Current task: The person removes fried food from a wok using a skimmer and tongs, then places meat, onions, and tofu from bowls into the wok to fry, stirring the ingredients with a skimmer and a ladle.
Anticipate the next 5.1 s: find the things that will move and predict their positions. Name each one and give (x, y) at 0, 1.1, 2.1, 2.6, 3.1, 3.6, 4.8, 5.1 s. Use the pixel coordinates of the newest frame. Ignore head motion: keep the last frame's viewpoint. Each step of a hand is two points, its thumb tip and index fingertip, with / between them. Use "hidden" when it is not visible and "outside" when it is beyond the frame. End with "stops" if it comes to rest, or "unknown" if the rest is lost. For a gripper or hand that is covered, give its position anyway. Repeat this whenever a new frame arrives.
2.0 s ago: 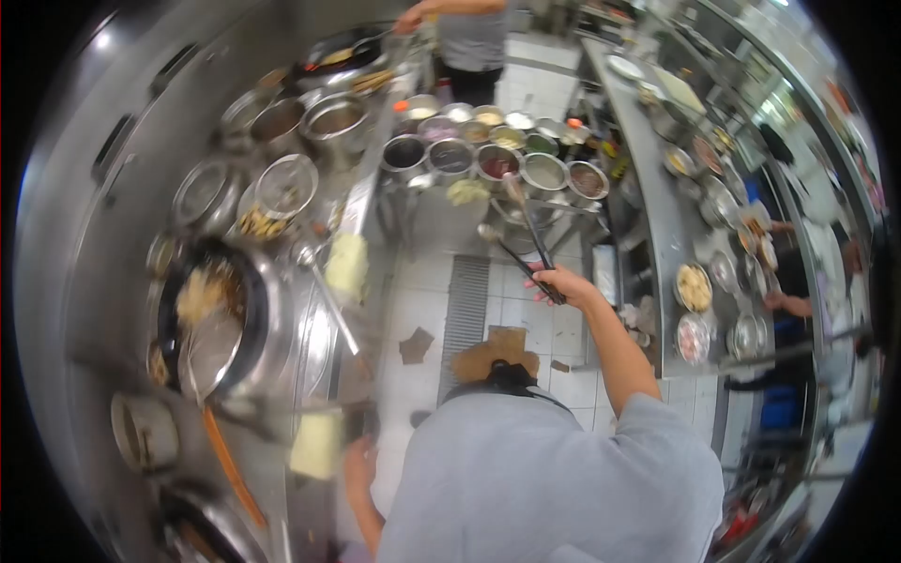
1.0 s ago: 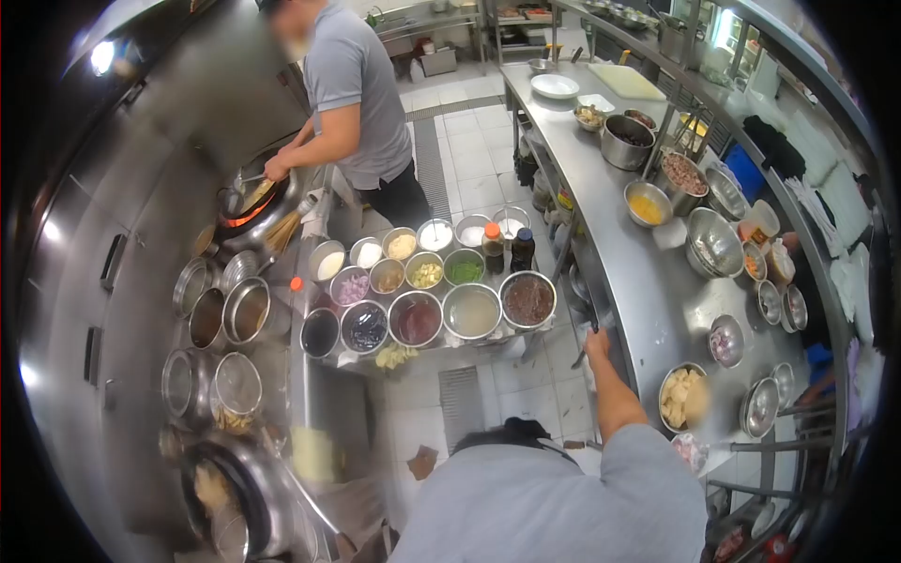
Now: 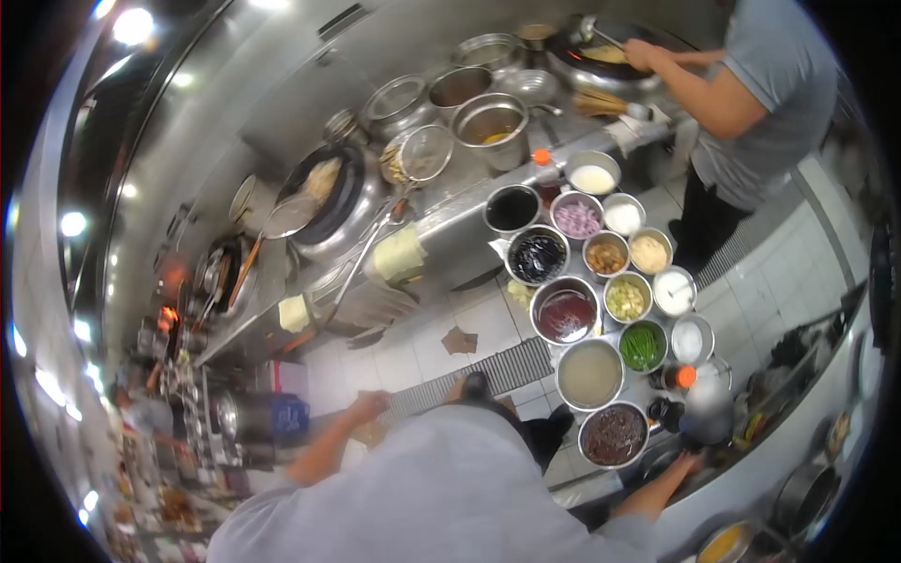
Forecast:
small round mesh strainer: (425, 153) (352, 131) (332, 127) (319, 125) (295, 140) (252, 172) (408, 145) (408, 145)
perforated steel skimmer: (403, 162) (405, 159) (522, 511) hidden outside (404, 172) (409, 153) (409, 153)
fried eggplant strips: (394, 163) (409, 164) (528, 502) outside outside hidden hidden hidden
left hand: (388, 402)/(390, 395) (306, 209)/(311, 209) unknown
right hand: (707, 446)/(710, 450) (393, 192)/(394, 202) unknown

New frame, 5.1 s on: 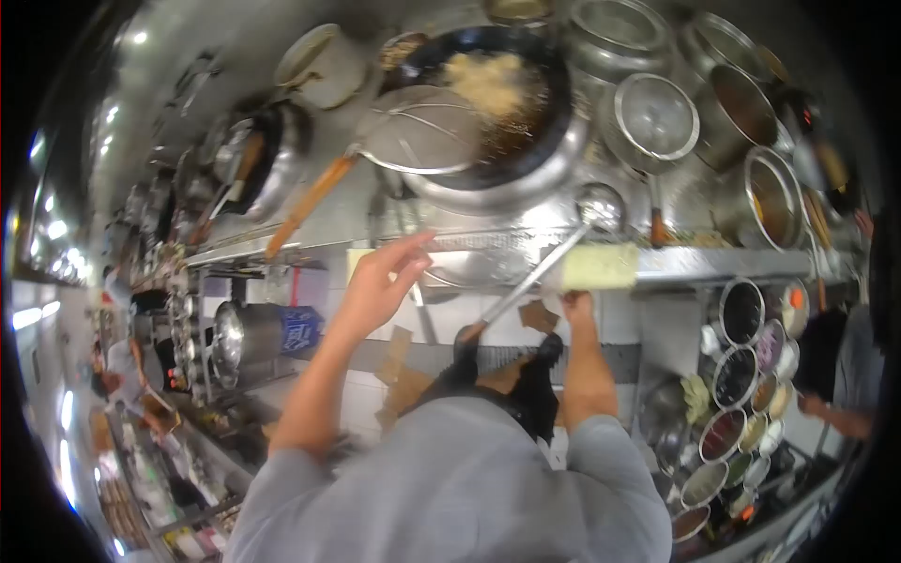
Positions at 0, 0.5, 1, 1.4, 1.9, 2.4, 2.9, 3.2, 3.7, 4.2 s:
large wire skimmer with wooden handle: (420, 129) (420, 129) (416, 129) (403, 130) (449, 92) (472, 88) (470, 82) (449, 90) (443, 88) (445, 56)
long steel ladle: (546, 260) (546, 260) (546, 260) (543, 267) (540, 282) (552, 226) (516, 221) (484, 179) (474, 201) (441, 147)
golden fried slabs: hidden hidden hidden (348, 199) (373, 190) (366, 183) (406, 171) (381, 162) (321, 148) (281, 88)
left hand: (424, 261)/(433, 232) (307, 273)/(306, 259) (277, 228)/(284, 201) (239, 237)/(254, 203) (282, 227)/(303, 190) (298, 231)/(317, 188) (320, 240)/(335, 210) (319, 222)/(325, 207) (304, 240)/(323, 217) (291, 219)/(312, 191)
right hand: (580, 279)/(574, 278) (556, 320)/(553, 318) (400, 325)/(401, 320) (496, 315)/(490, 311) (470, 387)/(476, 372) (452, 332)/(471, 322) (423, 292)/(443, 286) (408, 261)/(432, 250) (394, 304)/(415, 290) (379, 221)/(362, 215)

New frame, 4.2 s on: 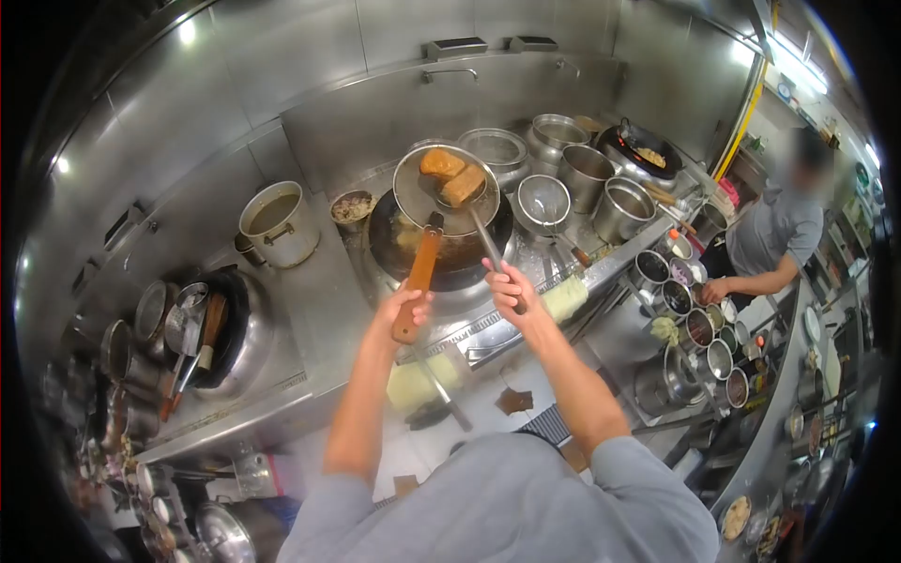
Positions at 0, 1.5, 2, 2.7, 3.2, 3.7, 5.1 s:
large wire skimmer with wooden handle: (445, 189) (446, 224) (456, 229) (456, 229) (456, 229) (437, 215) (451, 230)
long steel ladle: (483, 235) (590, 315) (774, 465) (782, 497) (765, 409) (558, 295) (548, 300)
golden fried slabs: (452, 175) (595, 211) (805, 394) (799, 477) stops
left hand: (418, 289)/(421, 271) (429, 296)/(443, 297) (547, 379)/(558, 384) (613, 411)/(609, 408) (464, 390)/(463, 386) (442, 277)/(445, 279) (429, 343)/(434, 312)
right hand: (505, 259)/(493, 259) (611, 380)/(595, 365) (752, 504)/(755, 486) (773, 497)/(772, 499) (740, 454)/(742, 438) (559, 341)/(570, 322) (558, 338)/(561, 330)

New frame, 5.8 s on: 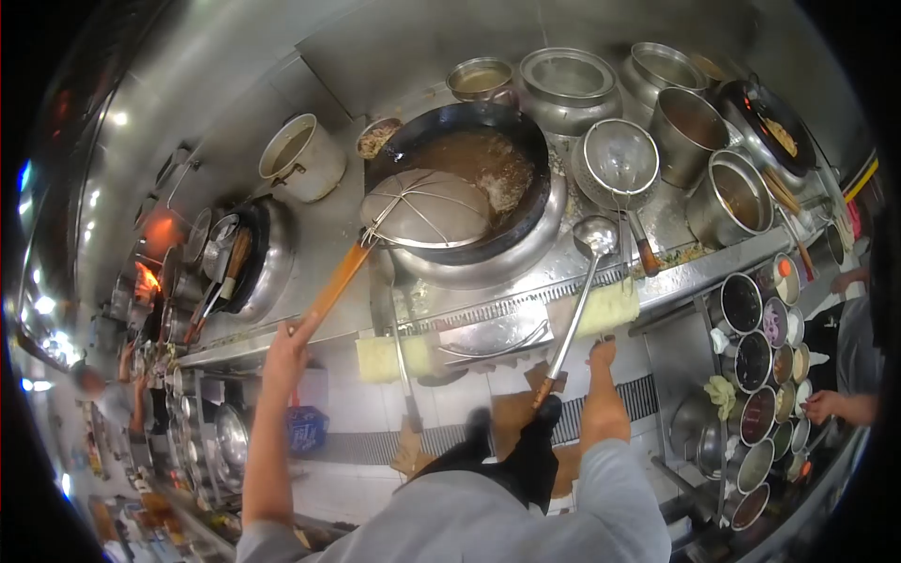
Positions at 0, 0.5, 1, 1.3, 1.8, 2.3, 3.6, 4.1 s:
black-handled metal tongs: hidden hidden hidden hidden hidden hidden (697, 534) (801, 449)
steel bowl of floured raw meat: outside outside outside outside (584, 525) (580, 428) (622, 479) (476, 425)
left hand: (301, 345)/(315, 312) (316, 335)/(317, 314) (395, 412)/(387, 390) (542, 527)/(570, 521) (556, 504)/(552, 503) (547, 440)/(554, 423) (588, 496)/(586, 488) (445, 438)/(445, 435)
right hand: (597, 338)/(606, 333) (571, 528)/(578, 525) outside outside (612, 523)/(621, 503) (715, 555)/(710, 557) (701, 530)/(710, 527) (783, 488)/(810, 446)

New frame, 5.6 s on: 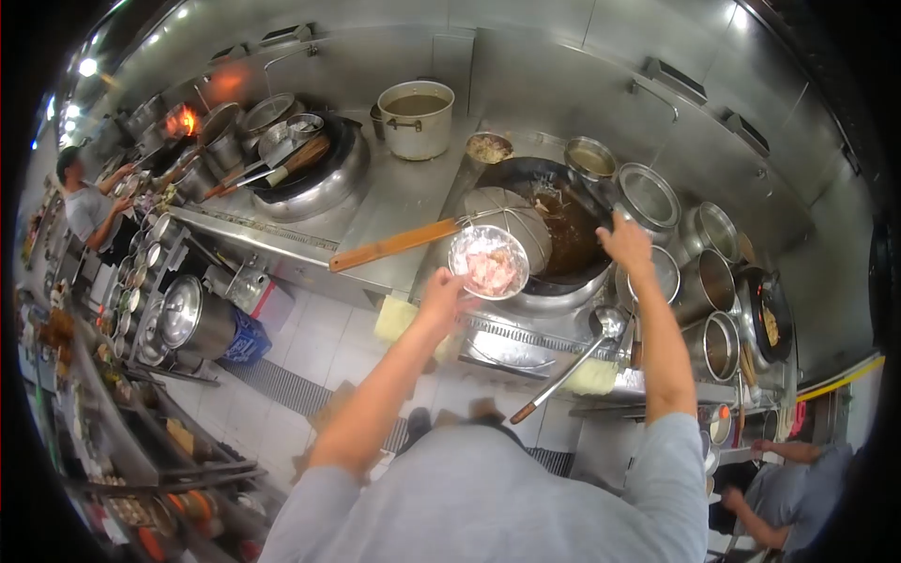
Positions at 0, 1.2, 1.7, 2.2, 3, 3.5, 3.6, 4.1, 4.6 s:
black-handled metal tongs: (593, 205) (578, 241) (612, 242) (592, 207) (595, 232) (611, 348) (622, 344) (582, 307) (623, 268)
steel bowl of floured raw meat: (489, 262) (494, 253) (486, 253) (462, 247) (462, 249) (426, 257) (432, 263) (484, 274) (480, 285)
left hand: (466, 275)/(457, 279) (473, 269)/(466, 271) (470, 269)/(461, 270) (445, 265)/(435, 269) (439, 269)/(434, 268) (404, 281)/(404, 277) (408, 287)/(409, 283) (462, 293)/(452, 297) (457, 302)/(450, 303)
right hand: (605, 233)/(618, 219) (618, 272)/(617, 240) (646, 268)/(645, 242) (616, 232)/(627, 213) (629, 266)/(632, 234) (594, 375)/(615, 359) (613, 374)/(639, 358) (618, 341)/(624, 303) (652, 298)/(655, 272)

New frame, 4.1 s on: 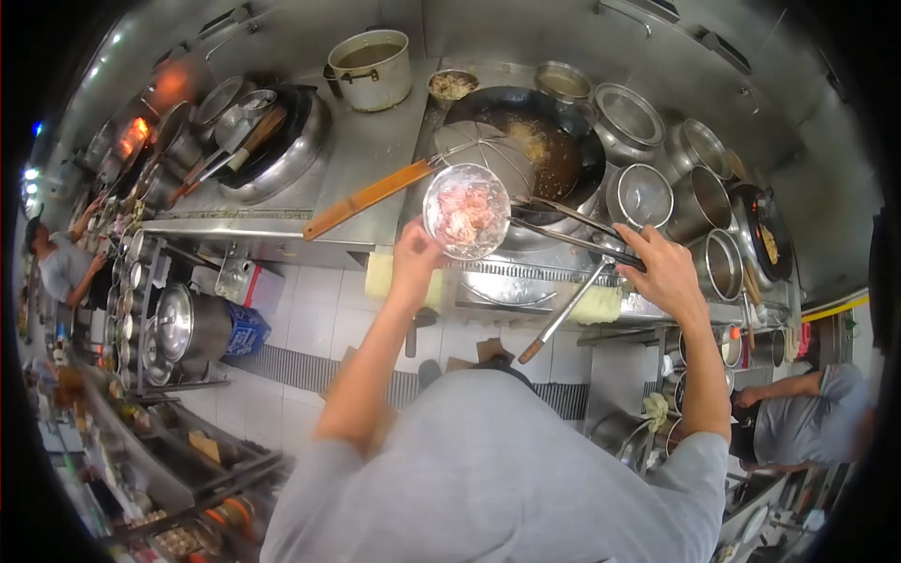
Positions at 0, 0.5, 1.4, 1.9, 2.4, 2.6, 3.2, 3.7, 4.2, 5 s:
black-handled metal tongs: (580, 232) (618, 187) (565, 179) (593, 152) (520, 182) (548, 168) (562, 183) (608, 185) (533, 209) (540, 132)
steel bowl of floured raw meat: (466, 211) (464, 224) (461, 196) (473, 215) (451, 187) (444, 194) (427, 199) (449, 209) (445, 189) (468, 207)
left hand: (445, 235)/(436, 242) (442, 246)/(435, 249) (442, 222)/(433, 227) (452, 235)/(442, 238) (426, 211)/(416, 220) (427, 218)/(418, 226) (410, 224)/(401, 232) (429, 230)/(420, 237) (427, 218)/(417, 228) (448, 224)/(439, 231)
right hand: (624, 266)/(625, 224) (654, 217)/(653, 188) (615, 215)/(611, 179) (617, 172)/(622, 155) (564, 201)/(557, 165) (595, 199)/(588, 164) (597, 193)/(593, 155) (642, 201)/(637, 172) (588, 228)/(578, 187) (568, 148)/(575, 134)

